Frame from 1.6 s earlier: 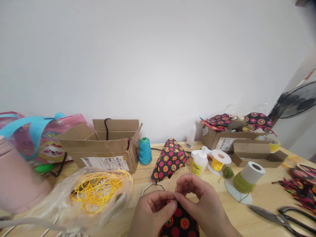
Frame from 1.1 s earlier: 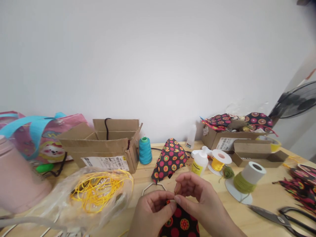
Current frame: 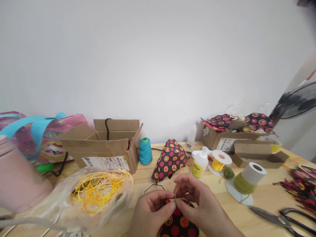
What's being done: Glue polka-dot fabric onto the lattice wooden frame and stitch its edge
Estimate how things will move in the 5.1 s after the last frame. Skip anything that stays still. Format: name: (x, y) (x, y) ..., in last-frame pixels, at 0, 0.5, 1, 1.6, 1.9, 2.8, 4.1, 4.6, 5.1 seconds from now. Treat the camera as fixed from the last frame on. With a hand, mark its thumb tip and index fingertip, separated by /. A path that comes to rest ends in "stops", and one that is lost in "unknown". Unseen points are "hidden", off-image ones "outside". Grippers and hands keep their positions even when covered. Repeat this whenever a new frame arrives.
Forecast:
polka-dot fabric-covered frame: (179, 223) (179, 221) (180, 226) (180, 231) (181, 230) (176, 230) (179, 228) stops
left hand: (177, 202)/(175, 196) (175, 200)/(173, 196) (177, 207)/(177, 202) (178, 210)/(179, 206) (179, 210)/(179, 206) (176, 204)/(177, 200) (178, 207)/(178, 202) stops
right hand: (177, 203)/(174, 184) (180, 190)/(178, 178) (190, 189)/(186, 193) (188, 194)/(187, 199) (188, 197)/(189, 201) (181, 202)/(185, 215) (179, 202)/(180, 208) stops

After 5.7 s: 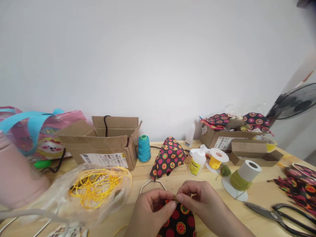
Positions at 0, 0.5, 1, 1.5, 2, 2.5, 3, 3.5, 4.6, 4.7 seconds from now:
right hand: (176, 195)/(177, 204) (177, 194)/(176, 203) (176, 197)/(174, 202) (189, 192)/(183, 191) (181, 190)/(180, 200) (184, 195)/(184, 202) (179, 197)/(180, 205) (180, 196)/(181, 204) (176, 198)/(177, 203) (175, 198)/(178, 206)

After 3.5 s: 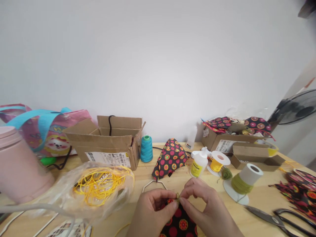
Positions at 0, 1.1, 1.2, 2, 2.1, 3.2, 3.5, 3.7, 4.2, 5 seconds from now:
left hand: (180, 204)/(178, 197) (179, 202)/(178, 204) (178, 203)/(177, 204) (178, 203)/(177, 201) (179, 204)/(177, 201) (180, 210)/(179, 199) (182, 211)/(179, 198) (180, 208)/(179, 197) (179, 209)/(183, 200) (177, 205)/(178, 198)

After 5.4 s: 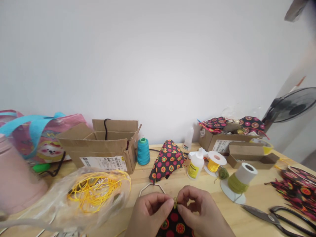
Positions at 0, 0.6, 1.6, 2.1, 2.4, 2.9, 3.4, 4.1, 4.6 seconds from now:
polka-dot fabric-covered frame: (175, 224) (174, 225) (176, 224) (178, 227) (178, 227) (180, 224) (181, 227) (182, 230) (183, 236)
left hand: (174, 200)/(175, 203) (171, 202)/(174, 200) (173, 203)/(175, 202) (174, 208)/(177, 204) (174, 209)/(178, 205) (174, 213)/(171, 195) (170, 207)/(174, 214) (172, 210)/(175, 214) (169, 209)/(174, 219)
right hand: (179, 206)/(177, 205) (184, 201)/(179, 208) (186, 200)/(180, 200) (181, 206)/(173, 201) (181, 208)/(173, 203) (178, 209)/(173, 197) (178, 208)/(176, 197) (179, 209)/(178, 196) (180, 214)/(177, 200)

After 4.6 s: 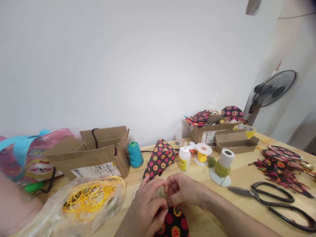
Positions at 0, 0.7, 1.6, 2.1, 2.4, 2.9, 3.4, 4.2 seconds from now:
polka-dot fabric-covered frame: (172, 224) (172, 218) (168, 216) (166, 217) (165, 215) (166, 213) (166, 212) (164, 204)
left hand: (159, 203)/(165, 211) (158, 205)/(164, 210) (167, 194)/(170, 195) (167, 196)/(167, 199) (162, 194)/(165, 196) (162, 193)/(161, 193) (157, 194)/(157, 185) (153, 192)/(158, 193)
right hand: (169, 206)/(167, 194) (168, 201)/(166, 188) (167, 195)/(167, 181) (163, 197)/(165, 185) (163, 189)/(163, 184) (162, 194)/(164, 183) (163, 191)/(165, 183) (165, 193)/(162, 186)

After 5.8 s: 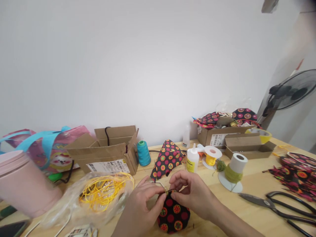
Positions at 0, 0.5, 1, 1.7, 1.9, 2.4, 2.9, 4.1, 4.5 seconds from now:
polka-dot fabric-covered frame: (173, 213) (173, 211) (174, 210) (169, 206) (163, 200) (153, 193) (154, 194) (167, 206) (167, 208)
white glue bottle with yellow label: (193, 160) (193, 160) (193, 160) (193, 160) (193, 160) (187, 160) (188, 159) (194, 164) (196, 175)
left hand: (165, 194)/(169, 196) (163, 193)/(165, 190) (164, 199)/(166, 190) (168, 193)/(169, 188) (162, 187)/(160, 182) (152, 180)/(151, 177) (151, 178)/(151, 176) (166, 191)/(168, 186) (166, 191)/(169, 187)
right hand: (173, 195)/(170, 185) (175, 195)/(171, 183) (174, 193)/(172, 182) (171, 188)/(173, 182) (191, 161)/(195, 162) (180, 165)/(183, 154) (187, 164)/(189, 152) (189, 169)/(189, 157) (185, 184)/(188, 169)

